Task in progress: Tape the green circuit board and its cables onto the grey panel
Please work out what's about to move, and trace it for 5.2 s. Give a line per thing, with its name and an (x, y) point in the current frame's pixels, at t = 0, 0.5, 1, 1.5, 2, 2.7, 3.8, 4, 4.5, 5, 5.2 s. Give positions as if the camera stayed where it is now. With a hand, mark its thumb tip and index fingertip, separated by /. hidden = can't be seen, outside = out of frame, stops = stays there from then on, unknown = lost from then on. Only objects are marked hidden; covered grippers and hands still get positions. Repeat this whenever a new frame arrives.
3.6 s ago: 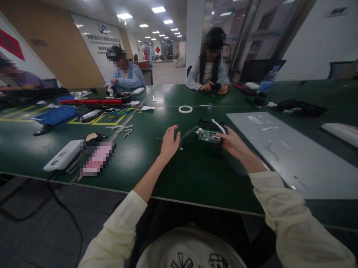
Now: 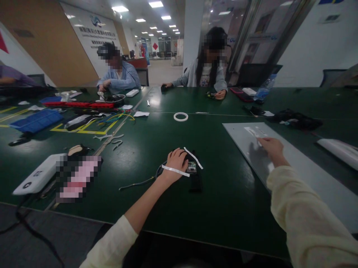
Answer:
green circuit board in black frame with cables: (190, 166) (191, 165) (191, 168) (190, 160) (189, 164) (188, 169) (188, 169) (187, 169) (185, 161) (186, 157) (188, 159)
grey panel: (288, 167) (288, 167) (288, 167) (288, 167) (288, 167) (288, 167) (280, 170) (275, 169) (253, 166) (226, 174) (213, 176)
white tape strip: (176, 170) (176, 169) (176, 171) (167, 169) (171, 168) (174, 175) (172, 175) (172, 175) (166, 170) stops
white tape strip: (252, 132) (249, 137) (208, 145) (160, 183) (160, 183) (164, 180) (164, 180) (163, 179) (156, 177) stops
left hand: (187, 160)/(188, 155) (187, 160)/(188, 155) (187, 161)/(188, 157) (185, 162)/(187, 157) (186, 161)/(187, 156) (191, 174)/(190, 159) (190, 180)/(187, 164) (190, 180)/(186, 164) (187, 172)/(183, 155) (188, 169)/(183, 152) (189, 170)/(185, 153)
right hand: (259, 139)/(262, 141) (254, 141)/(257, 141) (216, 148)/(215, 146) (173, 180)/(169, 177) (171, 192)/(169, 183) (236, 152)/(242, 146) (231, 154)/(232, 147) (230, 155)/(230, 147) (215, 170)/(211, 162) (200, 206)/(191, 196) (197, 218)/(185, 210)

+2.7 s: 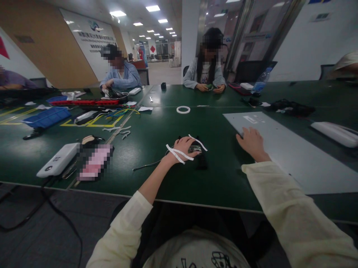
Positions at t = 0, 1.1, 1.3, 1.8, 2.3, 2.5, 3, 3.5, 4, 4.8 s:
green circuit board in black frame with cables: (195, 149) (195, 150) (194, 150) (191, 141) (192, 138) (194, 139) (199, 140) (204, 141) (203, 141) (199, 141)
grey panel: (281, 150) (277, 150) (273, 149) (253, 146) (229, 152) (217, 153) (199, 150) stops
white tape strip: (182, 154) (180, 155) (180, 154) (175, 149) (174, 146) (176, 147) (183, 146) (191, 145) (190, 145) (174, 141)
white tape strip: (175, 154) (174, 155) (174, 154) (168, 151) (167, 148) (169, 148) (176, 146) (185, 145) (184, 145) (169, 142)
left hand: (198, 152)/(196, 141) (196, 158)/(193, 146) (197, 158)/(192, 146) (194, 150)/(190, 137) (195, 147)/(190, 133) (196, 148)/(191, 135) (201, 148)/(196, 136) (207, 149)/(202, 137) (206, 148)/(201, 136) (181, 146)/(185, 137)
right hand: (237, 134)/(242, 129) (233, 137)/(233, 131) (231, 137)/(231, 131) (219, 147)/(215, 143) (208, 174)/(199, 168) (206, 182)/(196, 177) (199, 188)/(187, 182) (199, 187)/(187, 181) (199, 185)/(188, 180) (199, 184)/(188, 180)

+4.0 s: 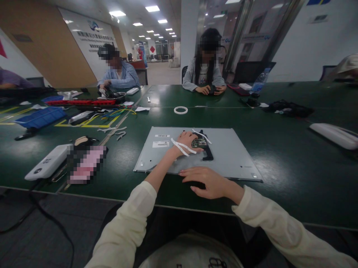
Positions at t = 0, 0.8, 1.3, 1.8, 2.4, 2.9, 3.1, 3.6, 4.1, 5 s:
white tape strip: (186, 147) (169, 143) (170, 142) (170, 143) (172, 144) (173, 145) (174, 146) (174, 146) (174, 146) (180, 152)
white tape strip: (180, 147) (164, 143) (165, 144) (165, 144) (167, 145) (169, 147) (171, 148) (170, 147) (170, 148) (174, 152)
left hand: (202, 151)/(197, 138) (177, 148)/(181, 138) (174, 143)/(182, 136) (175, 142)/(182, 137) (176, 142)/(181, 138) (176, 142)/(181, 139) (177, 141)/(181, 139) (177, 143)/(181, 140) (178, 144)/(181, 141) (195, 150)/(193, 139)
right hand: (193, 190)/(181, 184) (193, 189)/(181, 185) (196, 173)/(185, 168) (201, 150)/(202, 130) (201, 149)/(203, 131) (201, 149)/(202, 132) stops

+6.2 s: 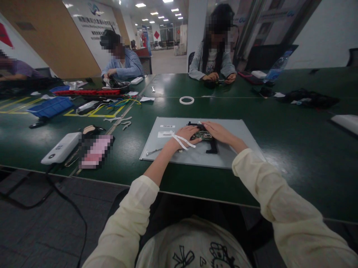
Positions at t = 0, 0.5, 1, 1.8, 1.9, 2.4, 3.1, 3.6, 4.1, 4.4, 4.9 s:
right hand: (205, 126)/(199, 124) (204, 129)/(202, 120) (210, 127)/(207, 121) (212, 126)/(207, 125) (212, 126)/(207, 125) (210, 128)/(207, 124) (211, 128)/(208, 124) (212, 128)/(208, 124) (216, 127)/(214, 130) (217, 131)/(215, 135) (206, 130)/(207, 138)

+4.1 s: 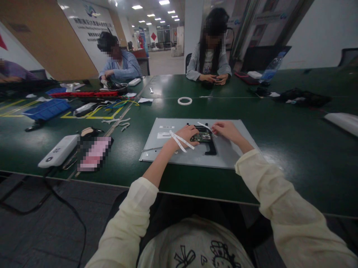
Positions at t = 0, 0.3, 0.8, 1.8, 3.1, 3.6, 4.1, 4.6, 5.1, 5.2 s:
white tape strip: (185, 141) (185, 142) (186, 141) (192, 127) (196, 133) (201, 132) (213, 145) (212, 145) (210, 146) (209, 146)
white tape strip: (178, 142) (178, 142) (179, 144) (166, 133) (169, 135) (169, 135) (192, 157) (192, 154) (192, 151) (191, 150)
left hand: (198, 144)/(198, 135) (198, 143)/(198, 135) (198, 135)/(196, 133) (180, 112)/(186, 123) (186, 126)/(188, 126) (192, 129)/(192, 129) (208, 143)/(206, 139) (205, 145)/(204, 140) (203, 147)/(202, 146) (204, 147)/(202, 147)
right hand: (214, 127)/(212, 130) (215, 131)/(214, 135) (204, 130)/(205, 138) (204, 132)/(206, 138) (202, 134)/(207, 141) (210, 133)/(214, 140) (217, 141)/(225, 147) (218, 143)/(227, 144) (209, 157)/(206, 146) (205, 164)/(197, 153)

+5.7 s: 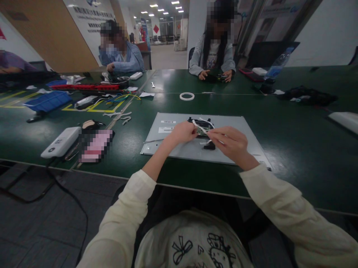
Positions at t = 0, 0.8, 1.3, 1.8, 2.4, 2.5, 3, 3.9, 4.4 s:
white tape strip: (201, 128) (192, 125) (198, 123) (198, 123) (188, 119) (183, 115) (182, 128) (182, 131) (182, 134)
left hand: (198, 134)/(195, 135) (181, 118)/(181, 124) (197, 126)/(195, 133) (196, 129)/(196, 133) (173, 117)/(176, 116) (172, 117)/(175, 116) (179, 123)/(183, 122) (182, 127)/(188, 115) (181, 126)/(185, 112)
right hand: (210, 139)/(205, 137) (200, 121)/(198, 125) (202, 120)/(198, 123) (202, 121)/(201, 123) (191, 124)/(187, 122) (188, 126)/(185, 125) (185, 135)/(183, 136) (183, 137)/(181, 136) (178, 145)/(180, 139)

